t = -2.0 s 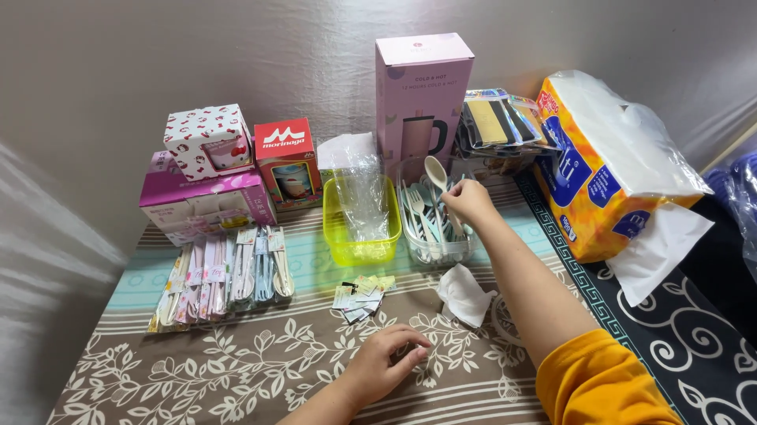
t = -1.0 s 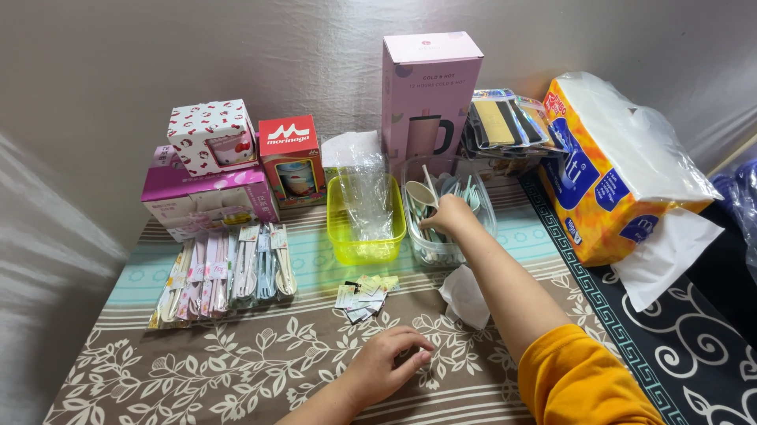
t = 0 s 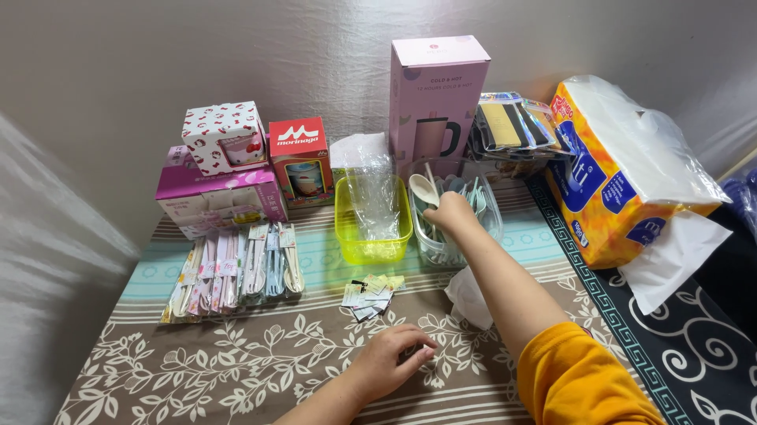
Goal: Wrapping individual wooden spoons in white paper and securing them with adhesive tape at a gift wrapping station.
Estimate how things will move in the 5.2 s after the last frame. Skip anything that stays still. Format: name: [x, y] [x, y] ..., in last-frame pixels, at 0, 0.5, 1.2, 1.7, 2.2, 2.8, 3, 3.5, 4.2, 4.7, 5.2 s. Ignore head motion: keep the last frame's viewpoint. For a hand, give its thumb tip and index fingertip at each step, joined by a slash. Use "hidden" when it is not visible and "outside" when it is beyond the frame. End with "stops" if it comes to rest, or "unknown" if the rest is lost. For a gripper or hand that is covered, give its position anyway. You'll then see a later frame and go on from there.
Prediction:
beige spoon: [432, 198] [444, 300] [435, 326] [445, 315] [445, 315] [445, 315] [445, 315] [445, 315] [445, 315] [440, 316] [432, 337]
beige fork and chopsticks: [434, 188] [450, 311] [445, 350] [454, 348] stops
clear plastic sleeve: hidden hidden hidden hidden [379, 208] [458, 267] [492, 349] [380, 314] [418, 356] [425, 364] [381, 368]
left hand: [433, 351]/[436, 349] [414, 321]/[415, 301] [425, 343]/[420, 309] [390, 296]/[389, 275] [356, 214]/[344, 190] [412, 258]/[406, 233] [433, 332]/[432, 304] [349, 288]/[356, 288] [378, 321]/[389, 313] [417, 349]/[408, 325] [432, 338]/[432, 336]
right hand: [428, 214]/[440, 220] [439, 313]/[440, 325] [445, 336]/[442, 320] [416, 367]/[412, 329] [418, 362]/[411, 335] [449, 327]/[455, 282] [446, 338]/[444, 343] [453, 354]/[456, 352] [455, 332]/[463, 333] [457, 329]/[462, 343] [464, 312]/[466, 288]

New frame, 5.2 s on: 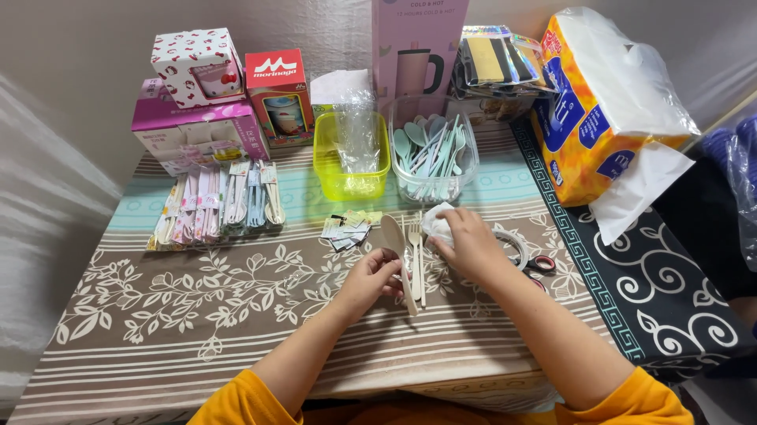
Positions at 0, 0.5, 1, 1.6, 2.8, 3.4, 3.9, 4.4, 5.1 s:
beige spoon: [401, 260] [405, 268] [397, 249] [427, 243] [414, 247] [421, 234] [428, 241] [431, 227] [432, 222]
crumpled white tissue: [438, 223] [417, 225] [414, 237] [464, 210] [423, 219] [447, 217] [454, 212] [476, 200] [449, 221]
left hand: [401, 261]/[402, 261] [407, 257]/[409, 257] [401, 251]/[405, 244] [411, 256]/[422, 254] [406, 257]/[419, 255] [406, 251]/[413, 258] [414, 265]/[398, 283] [412, 259]/[398, 277] [413, 259]/[405, 273]
right hand: [434, 241]/[438, 219] [423, 239]/[418, 230] [417, 244]/[422, 238] [482, 193]/[470, 220] [434, 227]/[425, 215] [450, 210]/[442, 208] [458, 209]/[448, 204] [475, 204]/[470, 204] [439, 230]/[429, 240]

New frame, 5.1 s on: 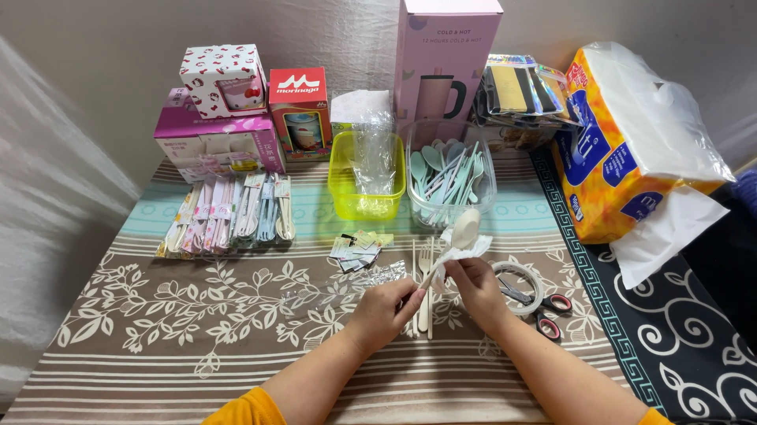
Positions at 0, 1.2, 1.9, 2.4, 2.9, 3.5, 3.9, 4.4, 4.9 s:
beige spoon: [445, 254] [407, 261] [391, 264] [400, 274] [394, 279] [439, 286] [433, 272] [452, 275] [451, 257]
crumpled white tissue: [462, 251] [415, 297] [421, 281] [447, 261] [448, 267] [479, 258] [477, 252] [504, 249] [441, 277]
left hand: [423, 290]/[413, 304] [415, 285]/[426, 269] [404, 272]/[410, 260] [404, 273]/[406, 266] [400, 269]/[404, 275] [430, 302]/[427, 310] [414, 284]/[405, 300] [426, 299]/[418, 319] [423, 300]/[416, 314]
right hand: [451, 261]/[440, 270] [423, 294]/[432, 314] [414, 295]/[409, 289] [449, 268]/[442, 283] [451, 273]/[448, 296] [465, 260]/[453, 270] [453, 263]/[458, 250] [502, 243]/[491, 239] [426, 285]/[427, 299]

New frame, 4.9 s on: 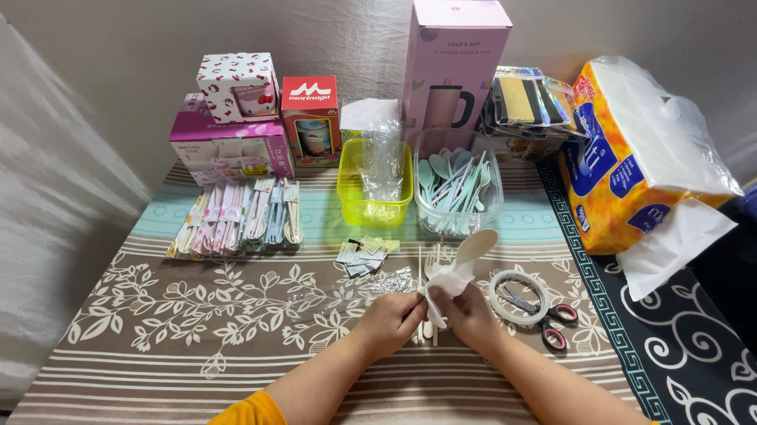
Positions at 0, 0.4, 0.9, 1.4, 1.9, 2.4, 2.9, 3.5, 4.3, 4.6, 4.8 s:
beige spoon: [458, 263] [411, 272] [399, 270] [397, 274] [415, 255] [440, 291] [450, 255] [405, 278] [442, 277] stops
crumpled white tissue: [447, 283] [432, 310] [438, 294] [446, 287] [502, 250] [494, 257] [442, 283] [434, 285] [483, 257] [479, 254] [478, 252]
left hand: [429, 305]/[421, 320] [420, 287]/[418, 300] [412, 278]/[420, 285] [387, 264]/[397, 267] [392, 272]/[397, 265] [434, 302]/[427, 314] [431, 308]/[427, 317] [407, 284]/[407, 278] [415, 295]/[431, 280] [418, 303]/[433, 287] [425, 307]/[436, 292]
right hand: [432, 291]/[433, 305] [425, 305]/[433, 324] [437, 291]/[443, 313] [442, 283]/[444, 316] [511, 243]/[483, 270] [485, 257]/[479, 247] [433, 288]/[430, 291] [432, 288]/[429, 287] [481, 261]/[477, 258] stops

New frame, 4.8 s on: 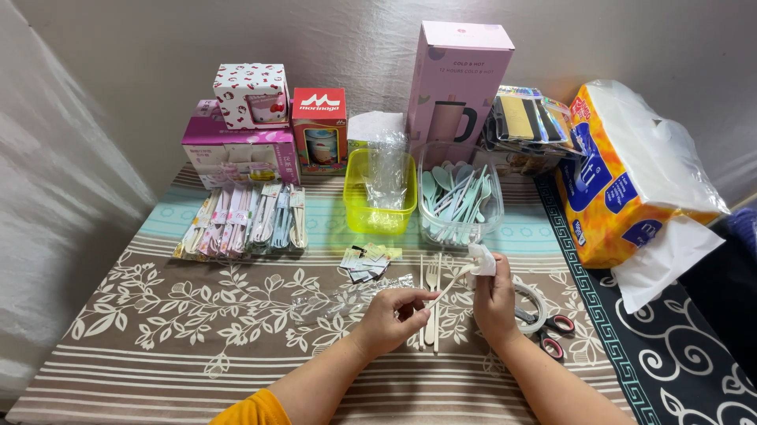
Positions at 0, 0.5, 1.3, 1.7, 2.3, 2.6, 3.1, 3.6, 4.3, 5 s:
crumpled white tissue: [481, 260] [477, 260] [451, 279] [487, 256] [484, 257] [466, 262] [479, 262] stops
left hand: [430, 311]/[441, 296] [438, 316]/[443, 289] [437, 313]/[445, 302] [442, 323]/[444, 312] [439, 313]/[436, 316] [437, 311]/[433, 315] [441, 314]/[438, 317] [441, 315]/[436, 318] [439, 312]/[432, 317] [432, 301]/[430, 307]
right hand: [481, 265]/[475, 265] [477, 266]/[473, 262] [437, 294]/[436, 286] [470, 262]/[466, 264] [467, 263]/[464, 267] [450, 275]/[449, 273] [467, 267]/[458, 284] [464, 266]/[459, 273] stops

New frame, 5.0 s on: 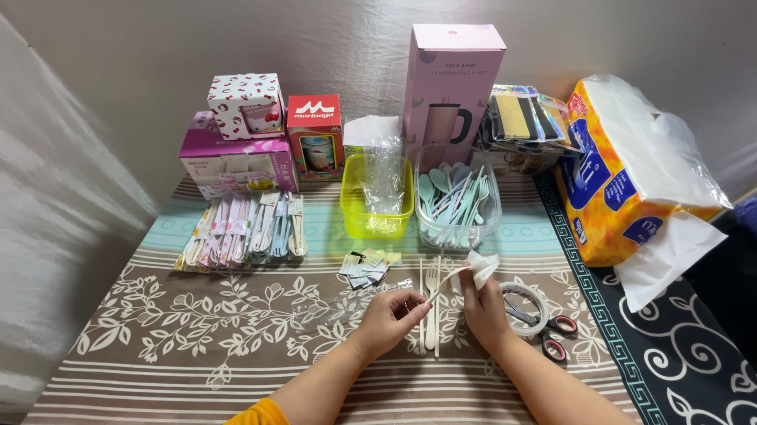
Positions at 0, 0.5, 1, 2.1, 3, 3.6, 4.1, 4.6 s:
beige spoon: [441, 283] [439, 285] [440, 286] [446, 293] [404, 286] [391, 277] [430, 313] [485, 295]
crumpled white tissue: [479, 268] [478, 272] [474, 272] [480, 266] [439, 299] [515, 274] [497, 282] [497, 282]
clear plastic sleeve: [354, 305] [354, 305] [354, 305] [354, 305] [354, 305] [354, 305] [354, 305] [385, 310]
left hand: [429, 307]/[428, 313] [425, 303]/[428, 306] [426, 304]/[427, 308] [433, 318]/[428, 329] [398, 280]/[413, 285] [379, 268]/[372, 263] [421, 306]/[416, 298] [404, 296]/[395, 279]
right hand: [464, 274]/[462, 281] [459, 275]/[463, 275] [462, 272]/[465, 272] [459, 273]/[456, 280] [435, 300]/[431, 314] [502, 281]/[526, 261] [461, 335]/[461, 319] [500, 293]/[493, 282]

